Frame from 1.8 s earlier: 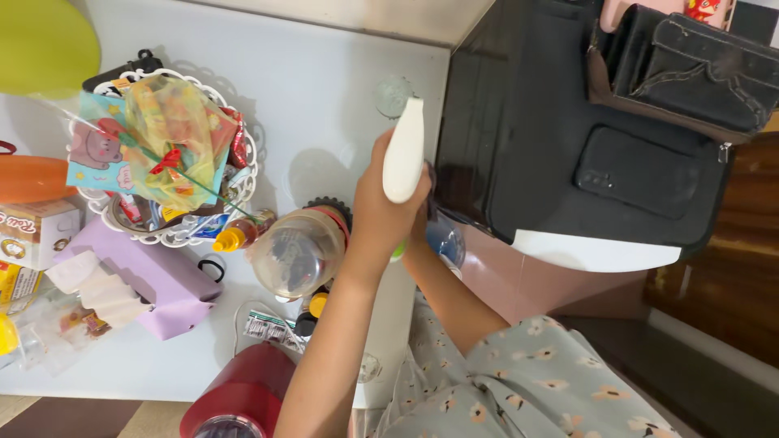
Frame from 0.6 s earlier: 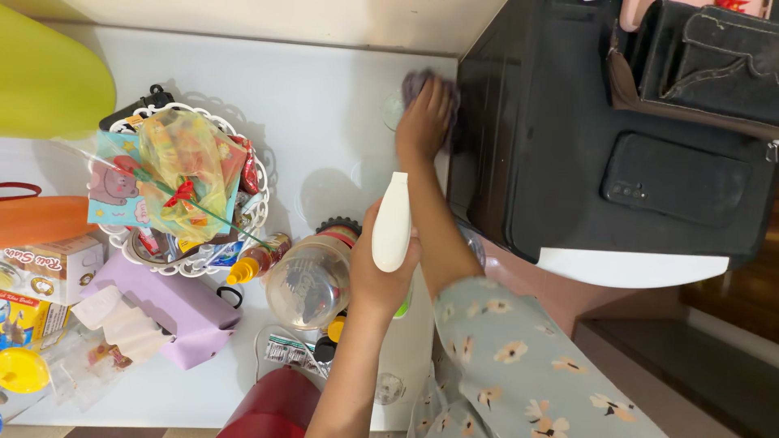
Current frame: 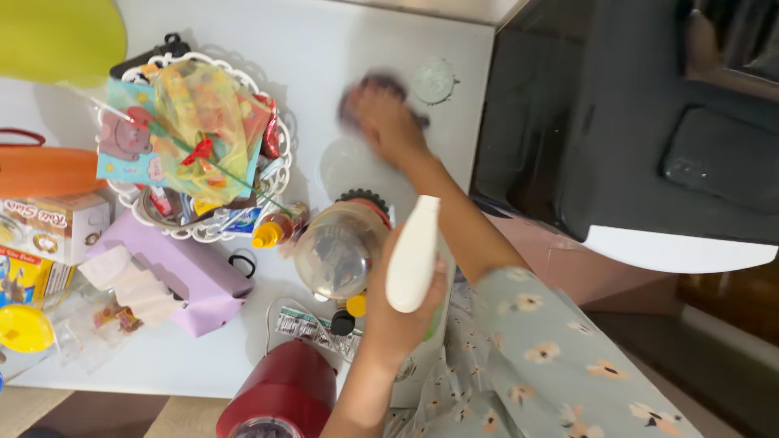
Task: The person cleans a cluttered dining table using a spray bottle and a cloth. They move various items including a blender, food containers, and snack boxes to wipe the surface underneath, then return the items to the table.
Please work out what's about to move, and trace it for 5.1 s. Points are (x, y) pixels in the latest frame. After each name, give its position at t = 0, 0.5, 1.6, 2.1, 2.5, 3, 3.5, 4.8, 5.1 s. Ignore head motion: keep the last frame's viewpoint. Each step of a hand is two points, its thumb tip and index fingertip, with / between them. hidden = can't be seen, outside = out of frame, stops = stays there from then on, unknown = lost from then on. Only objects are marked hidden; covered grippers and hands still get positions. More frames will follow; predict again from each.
white spray bottle with green label: (414, 268) (405, 299) (402, 341) (399, 338) (388, 343) (384, 360) (380, 389) (363, 345) (368, 348)
purple-grey cloth: (375, 103) (316, 127) (423, 90) (461, 49) (328, 57) (331, 166) (419, 258) (413, 268) (413, 268)
red cutlery holder with clear dome lid: (343, 247) (343, 247) (343, 247) (343, 247) (343, 247) (343, 247) (343, 247) (343, 247) (250, 32)
left hand: (441, 265)/(421, 222) (434, 300)/(408, 249) (425, 340)/(404, 300) (421, 334)/(403, 298) (411, 340)/(392, 303) (408, 357)/(388, 320) (400, 385)/(378, 345) (384, 340)/(362, 305) (389, 341)/(366, 305)
right hand: (369, 126)/(355, 96) (318, 153)/(303, 142) (407, 98)/(410, 69) (442, 47)/(467, 23) (313, 78)/(305, 42) (342, 187)/(321, 184) (412, 269)/(406, 228) (332, 81)/outside (265, 62)/outside

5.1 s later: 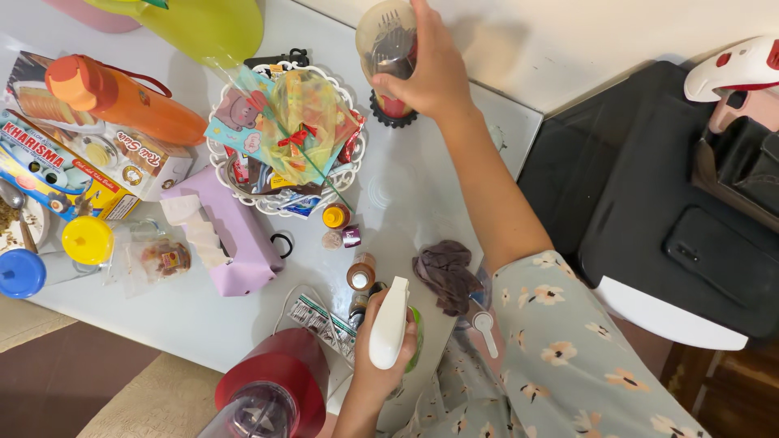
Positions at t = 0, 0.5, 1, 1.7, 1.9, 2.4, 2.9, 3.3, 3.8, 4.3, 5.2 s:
white spray bottle with green label: (393, 328) (391, 322) (392, 291) (379, 289) (379, 287) (382, 307) (388, 324) (395, 324) (395, 307) (396, 304) (398, 312)
purple-grey cloth: (447, 274) (447, 274) (447, 274) (447, 274) (447, 274) (418, 150) (392, 161) (498, 153) (432, 103) (405, 98) (522, 119)
red cutlery holder with clear dome lid: (392, 58) (400, 69) (381, 51) (328, 44) stops
left hand: (414, 326)/(400, 292) (410, 319)/(396, 285) (413, 288)/(394, 251) (397, 283)/(380, 253) (397, 285)/(375, 251) (401, 303)/(382, 268) (407, 323)/(388, 286) (411, 323)/(397, 285) (412, 306)/(395, 271) stops
right hand: (379, 83)/outside (395, 102)/(434, 15) (382, 96)/(407, 58) (355, 70)/(361, 47) (426, 194)/(428, 193) (417, 128)/(426, 127) (382, 183)/(372, 157) (482, 155)/(497, 136) (411, 120)/(413, 90) (387, 120)/(382, 90) (495, 125)/(526, 117)

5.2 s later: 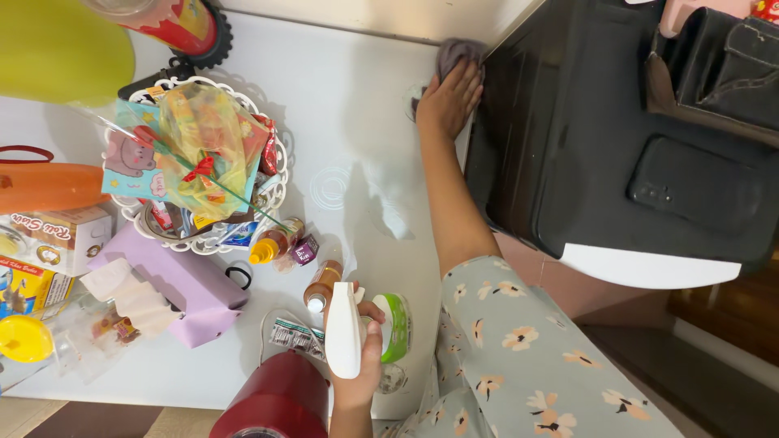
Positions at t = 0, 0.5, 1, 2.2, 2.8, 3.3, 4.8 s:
white spray bottle with green label: (360, 330) (364, 353) (370, 401) (377, 383) (375, 412) outside (266, 331)
purple-grey cloth: (455, 67) (400, 214) (329, 220) (389, 356) (389, 356) (389, 356) (388, 264)
small dark bottle with yellow cap: hidden (353, 296) (353, 296) (362, 295) (363, 221) (366, 214) (359, 224)
left hand: (376, 322)/(352, 287) (382, 347)/(359, 308) (389, 388)/(362, 354) (400, 369)/(368, 356) (399, 395)/(362, 384) (325, 437)/outside (296, 315)/(235, 319)
right hand: (433, 78)/(466, 59) (386, 227)/(391, 195) (342, 225)/(315, 213) (366, 313)/(356, 290) (370, 239)/(357, 202) (368, 235)/(373, 191) (412, 217)/(420, 201)

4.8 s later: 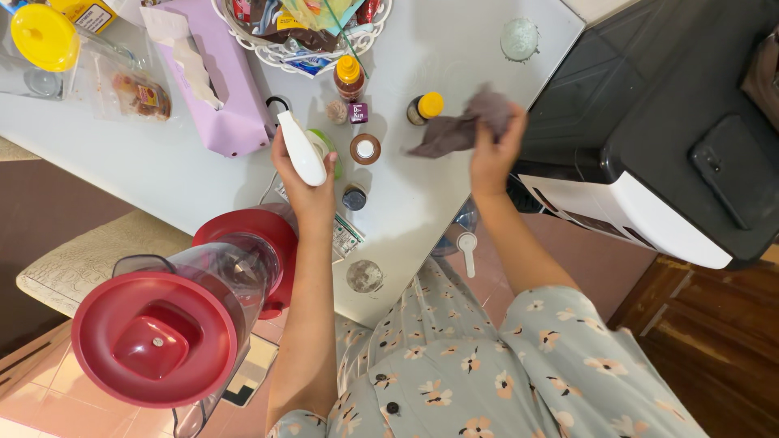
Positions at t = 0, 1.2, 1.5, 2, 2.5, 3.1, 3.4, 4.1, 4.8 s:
purple-grey cloth: (465, 127) (409, 192) (425, 188) stops
small dark bottle with yellow cap: (425, 108) (425, 108) (424, 106) outside outside outside stops
small bottle with black cap: (354, 198) (361, 199) (383, 208) (428, 79) (419, 25) outside outside outside outside
sauce bottle with yellow-orange nozzle cap: (349, 77) (349, 77) (349, 77) (349, 77) (349, 77) (349, 77) (349, 77) (349, 77) (369, 80)
left hand: (335, 156)/(279, 128) (378, 210)/(354, 187) (396, 212)/(376, 190) (450, 92)/(417, 60) (442, 38)/(404, 11) outside (459, 46)/outside (373, 102)/(346, 61) (365, 159)/(350, 113)
right hand: (481, 118)/(500, 102) (412, 186)/(420, 169) (405, 131)/(434, 99) outside outside outside outside outside (364, 104)/(369, 63)

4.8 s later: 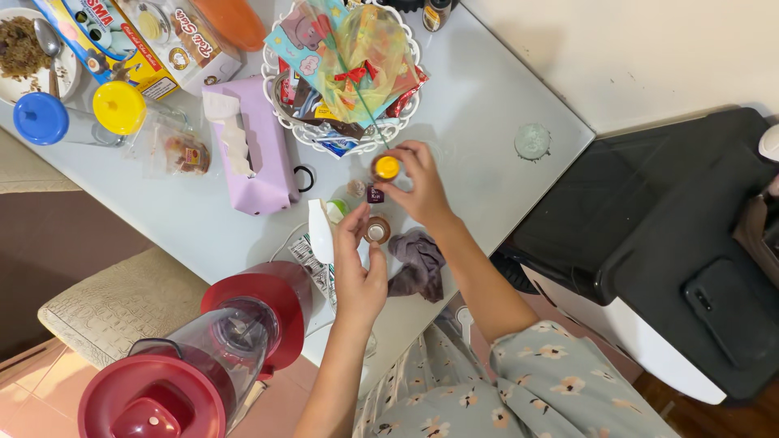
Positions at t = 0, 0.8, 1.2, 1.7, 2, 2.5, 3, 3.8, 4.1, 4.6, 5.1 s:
sauce bottle with yellow-orange nozzle cap: (387, 169) (464, 26) (457, 32) stops
brown bottle with white cap: (376, 230) (376, 231) (377, 232) (430, 222) (507, 86) outside outside (488, 9) stops
small round toothpick container: (355, 190) (355, 190) (355, 190) (355, 190) (355, 190) (355, 190) (355, 190) (355, 190) (355, 190) (396, 121) (435, 55)
left hand: (372, 247)/(364, 206) (393, 253)/(352, 224) (388, 240)/(361, 219) (422, 238)/(410, 202) (473, 187)/(449, 138) (447, 194)/(429, 157) (433, 192)/(415, 158) (394, 279)/(387, 256) (381, 290)/(372, 268) (375, 298)/(368, 276) (404, 286)/(398, 267)
right hand: (380, 187)/(389, 155) (452, 37)/(479, 11) (458, 78)/(486, 47) (419, 238)/(425, 198) (491, 102)/(523, 78) (479, 17)/outside (484, 28)/outside (413, 237)/(418, 227) (392, 264)/(402, 232) (382, 204)/(380, 181) (432, 71)/(440, 41)

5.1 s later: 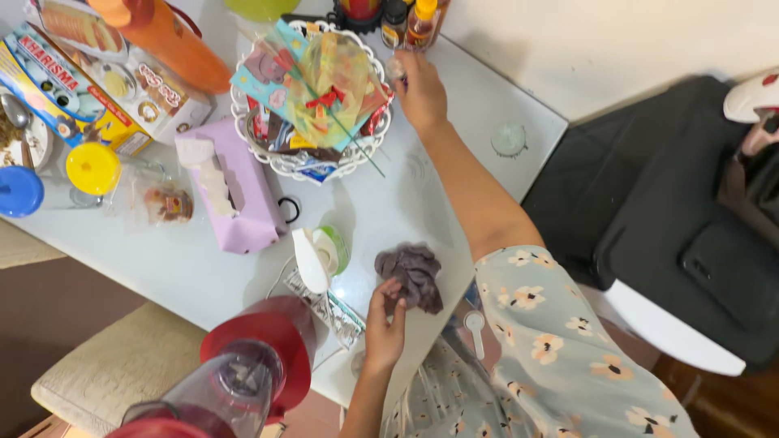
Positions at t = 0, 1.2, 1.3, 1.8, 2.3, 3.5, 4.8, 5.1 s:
purple-grey cloth: (410, 276) (400, 273) (407, 246) (374, 184) (480, 162) (439, 191) (508, 144) (508, 145)
left hand: (403, 301)/(394, 282) (383, 283)/(369, 265) (384, 285)/(369, 267) (361, 305)/(326, 296) (350, 266)/(300, 263) (392, 282)/(365, 261) (409, 260)/(398, 230) (409, 261)/(397, 231)
right hand: (396, 85)/(398, 56) (410, 292)/(398, 263) (418, 254)/(414, 224) (374, 206)/(361, 185) (459, 187)/(466, 167) (449, 208)/(444, 196) (493, 153)/(524, 144) (491, 153)/(521, 144)

